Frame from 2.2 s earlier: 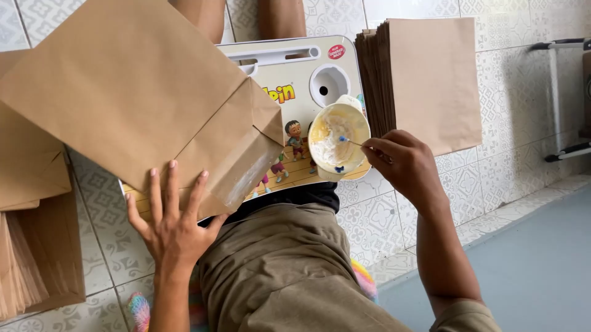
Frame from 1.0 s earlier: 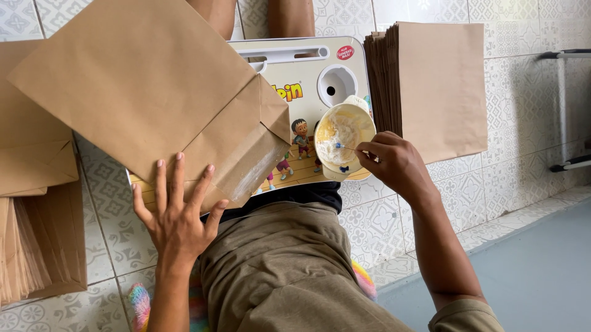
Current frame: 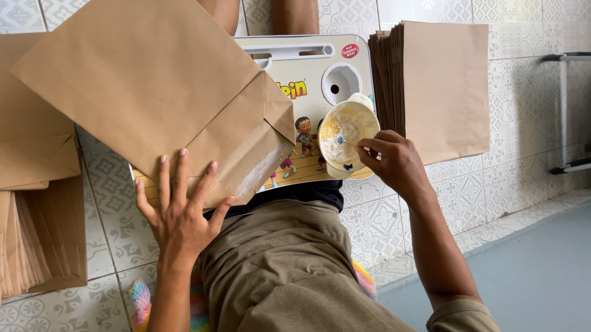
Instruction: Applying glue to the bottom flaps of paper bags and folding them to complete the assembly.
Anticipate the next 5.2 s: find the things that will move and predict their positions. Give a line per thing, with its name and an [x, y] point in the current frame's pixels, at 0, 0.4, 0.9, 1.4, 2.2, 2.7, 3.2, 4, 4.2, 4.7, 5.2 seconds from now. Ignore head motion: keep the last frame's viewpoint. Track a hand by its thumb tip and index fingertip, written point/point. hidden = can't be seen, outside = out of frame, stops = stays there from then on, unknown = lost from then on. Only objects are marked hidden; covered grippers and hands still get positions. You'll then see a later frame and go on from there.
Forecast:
brown paper bag with open bottom flap: [155, 94] [155, 94] [154, 93] [156, 95] [162, 112] [161, 111] [163, 110] stops
small blue-tipped glue brush: [352, 145] [355, 142] [342, 146] [359, 140] [273, 185] [287, 165] [283, 174] [277, 179] [286, 170] [286, 169] [252, 207]
left hand: [234, 196]/[213, 162] [234, 197]/[212, 162] [234, 196]/[213, 162] [234, 197]/[214, 162] [244, 201]/[224, 165] [244, 202]/[226, 168] [248, 200]/[226, 174] [249, 204]/[225, 178] [244, 199]/[225, 179] [236, 197]/[224, 183] [235, 195]/[224, 183]
right hand: [359, 151]/[359, 144] [366, 150]/[368, 142] [353, 152]/[354, 144] [370, 148]/[371, 138] [284, 193]/[283, 186] [299, 174]/[295, 169] [291, 184]/[291, 180] [285, 188]/[284, 185] [297, 176]/[296, 175] [294, 181]/[294, 181] [265, 213]/[263, 213]

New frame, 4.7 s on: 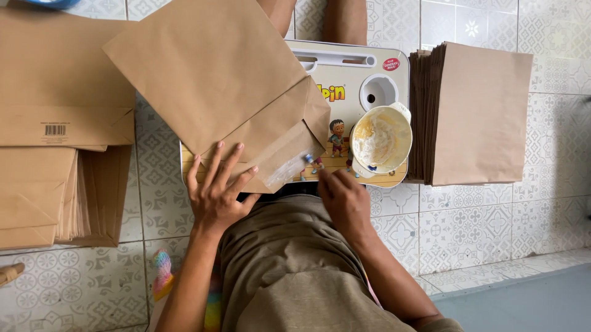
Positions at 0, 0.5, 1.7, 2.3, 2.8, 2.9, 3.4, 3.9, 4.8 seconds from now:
brown paper bag with open bottom flap: [218, 89] [215, 92] [214, 94] [213, 94] [213, 94] [213, 93] [206, 94] stops
small blue-tipped glue brush: [315, 164] [278, 193] [278, 196] [288, 180] [292, 180] [312, 166] [317, 159] stops
left hand: [262, 184]/[255, 168] [262, 182]/[255, 168] [263, 183]/[254, 168] [264, 184]/[255, 168] [263, 186]/[256, 169] [263, 186]/[255, 170] [271, 195]/[246, 171] [295, 140]/[306, 131] [287, 136]/[311, 135]
right hand: [321, 176]/[321, 176] [290, 201]/[288, 201] [291, 205]/[287, 202] [300, 190]/[296, 188] [306, 190]/[300, 188] [322, 176]/[321, 173] [325, 170]/[322, 169] stops

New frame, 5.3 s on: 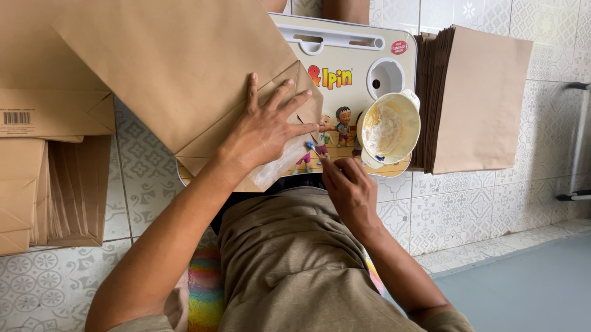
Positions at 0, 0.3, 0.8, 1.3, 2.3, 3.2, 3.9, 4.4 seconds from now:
small blue-tipped glue brush: [317, 152] [316, 145] [319, 152] [315, 158] [318, 158] [294, 175] [307, 164] [299, 163]
left hand: [277, 125]/[312, 125] [277, 126]/[312, 127] [277, 126]/[312, 127] [284, 127]/[313, 126] [296, 134]/[316, 127] [296, 134]/[315, 124] [294, 133]/[315, 124] [290, 130]/[315, 125]
right hand: [326, 164]/[322, 161] [324, 156]/[320, 153] [328, 163]/[327, 161] [322, 170]/[319, 171] [327, 165]/[325, 168] [303, 184]/[302, 188] [313, 172]/[313, 176] [307, 173]/[305, 176]

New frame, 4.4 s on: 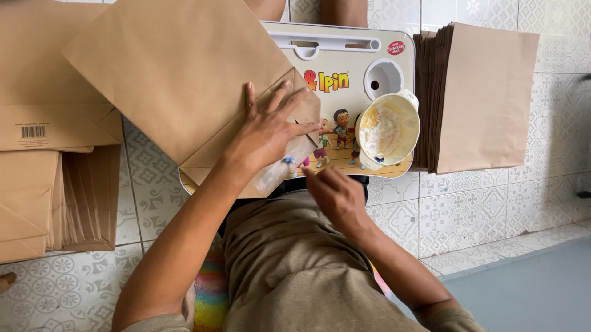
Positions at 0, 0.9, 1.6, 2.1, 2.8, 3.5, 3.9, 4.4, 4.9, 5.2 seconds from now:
small blue-tipped glue brush: [297, 166] [300, 166] [266, 193] [284, 186] [287, 176] [288, 192] [318, 170] [300, 161] [288, 172] [288, 168]
left hand: [288, 133]/[313, 127] [283, 134]/[311, 128] [283, 133]/[309, 127] [284, 130]/[313, 127] [286, 134]/[312, 122] [284, 131]/[314, 117] [279, 139]/[272, 136] [268, 175]/[255, 166] [272, 173]/[257, 167] [272, 172]/[256, 166]
right hand: [305, 176]/[304, 179] [306, 173]/[310, 179] [272, 201]/[276, 208] [297, 191]/[297, 195] [297, 184]/[297, 192] [302, 197]/[302, 200] [329, 181]/[327, 171] [312, 166]/[309, 164] [299, 179]/[298, 179] [299, 173]/[301, 176]

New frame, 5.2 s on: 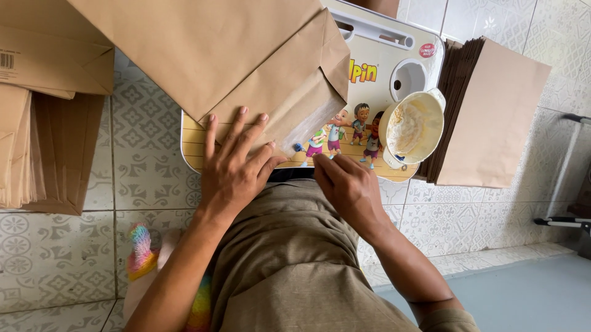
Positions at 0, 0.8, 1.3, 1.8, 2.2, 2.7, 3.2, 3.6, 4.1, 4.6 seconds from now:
brown paper bag with open bottom flap: [220, 46] [219, 47] [218, 46] [215, 33] [228, 21] [241, 18] [250, 23] [261, 39] stops
small blue-tipped glue brush: [307, 152] [316, 143] [310, 145] [335, 120] [350, 104] [327, 130] [451, 140] [451, 140] [443, 134] [414, 146]
cream two-handled glue bowl: [414, 127] [414, 127] [414, 127] [414, 127] [414, 127] [414, 127] [414, 127] [414, 127] [414, 127] [416, 140]
left hand: [287, 153]/[270, 143] [287, 152]/[269, 142] [287, 152]/[269, 142] [290, 156]/[272, 143] [286, 152]/[268, 150] [276, 145]/[270, 144] [270, 157]/[276, 158] [387, 242]/[370, 236] [399, 213]/[398, 211] [394, 175]/[391, 189]
right hand: [317, 159]/[318, 163] [326, 151]/[327, 154] [322, 150]/[322, 153] [345, 129]/[345, 136] [359, 113]/[357, 122] [333, 140]/[334, 142] [454, 155]/[461, 146] [459, 152]/[462, 146] [453, 143]/[454, 139] [423, 158]/[424, 152]

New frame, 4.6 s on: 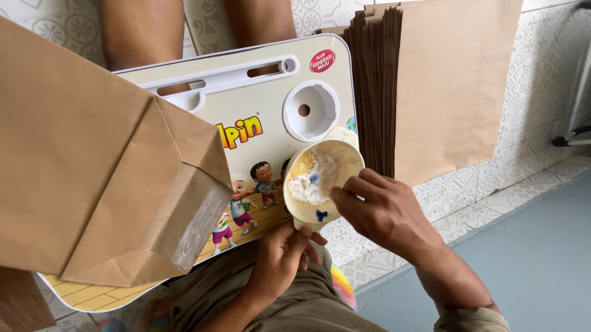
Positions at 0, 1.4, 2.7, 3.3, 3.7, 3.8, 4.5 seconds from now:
small blue-tipped glue brush: [324, 186] [321, 203] [330, 195] [322, 205] [345, 196] [346, 192] [334, 171]
cream two-handled glue bowl: [323, 181] [317, 190] [318, 197] [320, 200] [324, 206] stops
left hand: [308, 230]/[319, 235] [300, 227]/[305, 250] [303, 228]/[309, 253] [303, 228]/[312, 251] [303, 240]/[310, 240] [300, 243]/[309, 240] [112, 290]/[124, 281]
right hand: [338, 198]/[336, 193] [332, 202]/[334, 209] [344, 194]/[347, 197] [330, 207]/[342, 218] [361, 200]/[357, 199] [362, 198]/[358, 196] [347, 177]/[346, 175]

